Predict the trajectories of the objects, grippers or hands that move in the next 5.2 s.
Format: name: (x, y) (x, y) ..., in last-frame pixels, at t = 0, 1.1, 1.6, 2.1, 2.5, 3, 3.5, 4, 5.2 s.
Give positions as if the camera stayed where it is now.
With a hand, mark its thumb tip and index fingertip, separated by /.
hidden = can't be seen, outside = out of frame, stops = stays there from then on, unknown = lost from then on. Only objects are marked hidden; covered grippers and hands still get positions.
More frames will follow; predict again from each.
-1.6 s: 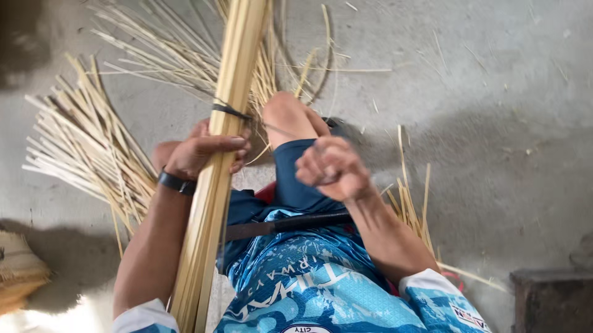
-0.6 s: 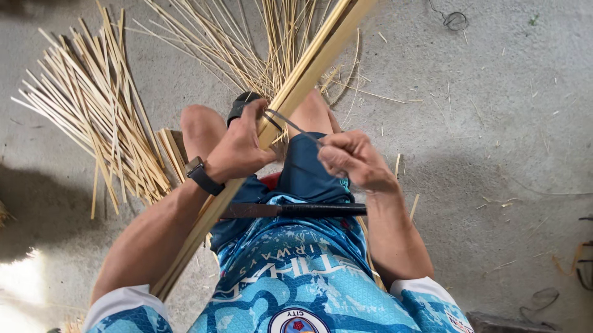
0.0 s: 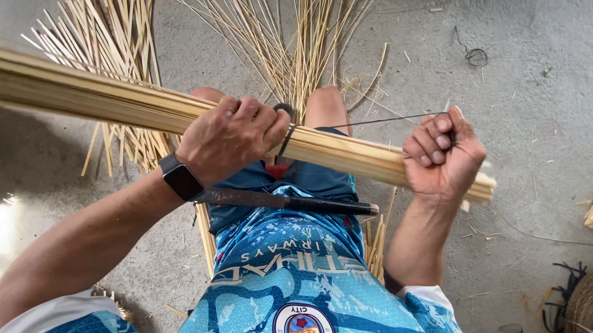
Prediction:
bundle of flat bamboo strips: (236, 127) (133, 121) (127, 190) (147, 186) (168, 206) stops
long knife with black handle: (285, 202) (285, 202) (278, 139) (292, 118) (314, 137) (321, 145) (280, 150) (274, 155) (274, 167)
flat bamboo strip: hidden hidden hidden hidden hidden outside (62, 106) (69, 107) (92, 133)
left hand: (263, 127)/(274, 112) outside outside (35, 177)/(21, 149) (99, 164)/(104, 150) (73, 100)/(49, 80) (108, 108)/(93, 93) (116, 115)/(101, 101) (138, 136)/(126, 127)

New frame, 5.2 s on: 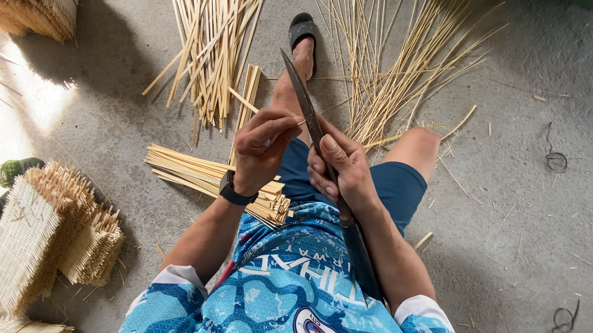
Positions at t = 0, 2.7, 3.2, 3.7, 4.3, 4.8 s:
long knife with black handle: (334, 185) (359, 199) (344, 195) (340, 188) (324, 164) (300, 152)
flat bamboo strip: hidden hidden (206, 151) (192, 90) (261, 65) (237, 62)
left hand: (296, 132)/(297, 121) (231, 108)/(234, 97) (257, 158)/(264, 153) (283, 104)/(288, 97) (284, 86)/(289, 68) (261, 75)/(261, 56)
right hand: (329, 142)/(310, 115) (348, 138)/(346, 153) (331, 142)/(317, 137) (335, 133)/(311, 101) (316, 118)/(299, 76) (288, 100)/(270, 58)

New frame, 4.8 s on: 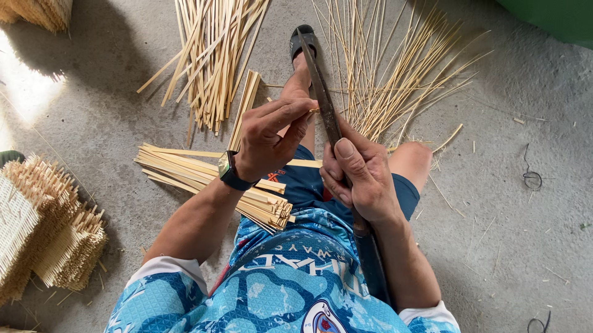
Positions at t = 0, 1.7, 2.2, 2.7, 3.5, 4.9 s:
long knife with black handle: (348, 185) (341, 189) (326, 193) (341, 189) (371, 193) (353, 177)
flat bamboo strip: (292, 104) (343, 73) (336, 70) (329, 67) hidden hidden
flat bamboo strip: (218, 155) (218, 155) (218, 155) (218, 155) (218, 155) (289, 86)
left hand: (309, 115)/(314, 101) (352, 77)/(347, 70) unknown
right hand: (346, 146)/(324, 106) (331, 126)/(315, 110) (299, 129)/(296, 149) (328, 124)/(317, 107) (373, 134)/(358, 135) (354, 133)/(334, 101)

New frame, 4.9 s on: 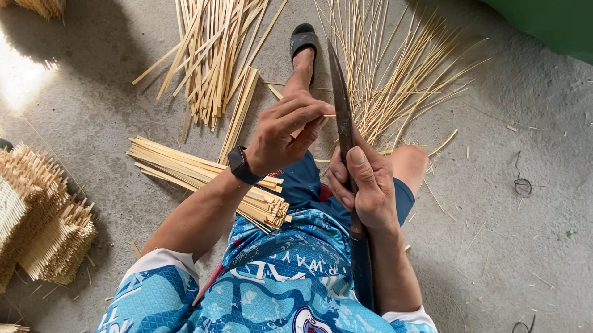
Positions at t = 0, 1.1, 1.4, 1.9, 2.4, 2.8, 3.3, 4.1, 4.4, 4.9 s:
long knife with black handle: (354, 194) (362, 197) (337, 195) (332, 208) (325, 206) (325, 203) (361, 212) (361, 213) (358, 200) (353, 194)
flat bamboo strip: (296, 105) (302, 106) (328, 94) (324, 67) (324, 64) (321, 59) (302, 38) (299, 58) (304, 90) (297, 96)
left hand: (325, 117)/(330, 110) (321, 117)/(325, 105) (336, 97)/(337, 83) (346, 91)/(347, 77) (354, 46)/(353, 42) (342, 31)/(345, 16) outside (318, 98)/(328, 94) (323, 110)/(331, 101) (318, 111)/(324, 97)
right hand: (358, 152)/(338, 117) (374, 132)/(348, 104) (332, 135)/(323, 95) (315, 135)/(307, 107) (307, 129)/(292, 128) (303, 128)/(294, 143) (352, 146)/(348, 157) (356, 153)/(344, 140) (361, 147)/(346, 111) (351, 144)/(336, 105)

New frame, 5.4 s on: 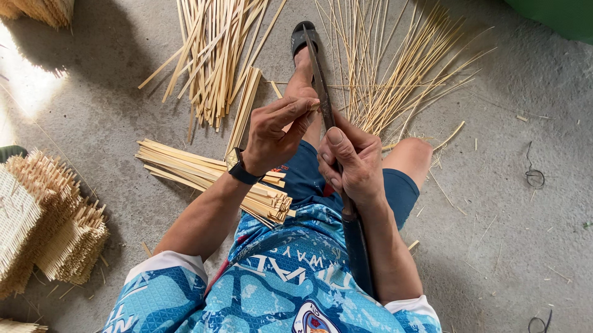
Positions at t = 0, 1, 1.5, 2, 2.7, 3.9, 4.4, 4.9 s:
long knife with black handle: (344, 185) (348, 195) (316, 194) (370, 191) (351, 185) (336, 184) (356, 186) (341, 192)
flat bamboo strip: (289, 99) (324, 103) hidden hidden hidden hidden hidden hidden
flat bamboo strip: hidden hidden hidden hidden hidden (275, 102) (279, 107) (292, 108)
left hand: (312, 115)/(316, 101) (334, 101)/(336, 90) unknown
right hand: (335, 136)/(325, 102) (346, 121)/(322, 109) (290, 116)/(288, 139) (379, 120)/(359, 116) (349, 120)/(331, 113) (331, 127)/(308, 114) (364, 121)/(340, 139) (333, 131)/(312, 102)

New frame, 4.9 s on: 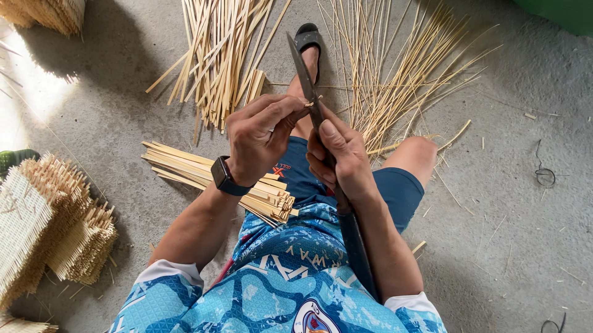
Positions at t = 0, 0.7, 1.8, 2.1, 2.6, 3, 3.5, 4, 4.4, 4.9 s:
long knife with black handle: (337, 185) (332, 195) (325, 184) (318, 182) (322, 187) (320, 180) (369, 188) (376, 195) (370, 196) (368, 194)
flat bamboo strip: (287, 104) (298, 87) (305, 53) (295, 51) (315, 23) (266, 27) (205, 33) (257, 56) (236, 44) hidden
left hand: (300, 110)/(302, 99) (304, 88)/(304, 77) (299, 71)/(294, 70) outside (317, 32)/(314, 36) unknown
right hand: (328, 125)/(308, 98) (316, 127)/(305, 109) (304, 117)/(303, 144) (289, 115)/(292, 142) (296, 112)/(295, 137) (291, 113)/(288, 131) (363, 115)/(361, 133) (378, 124)/(369, 132) (370, 128)/(357, 134) (367, 130)/(352, 136)

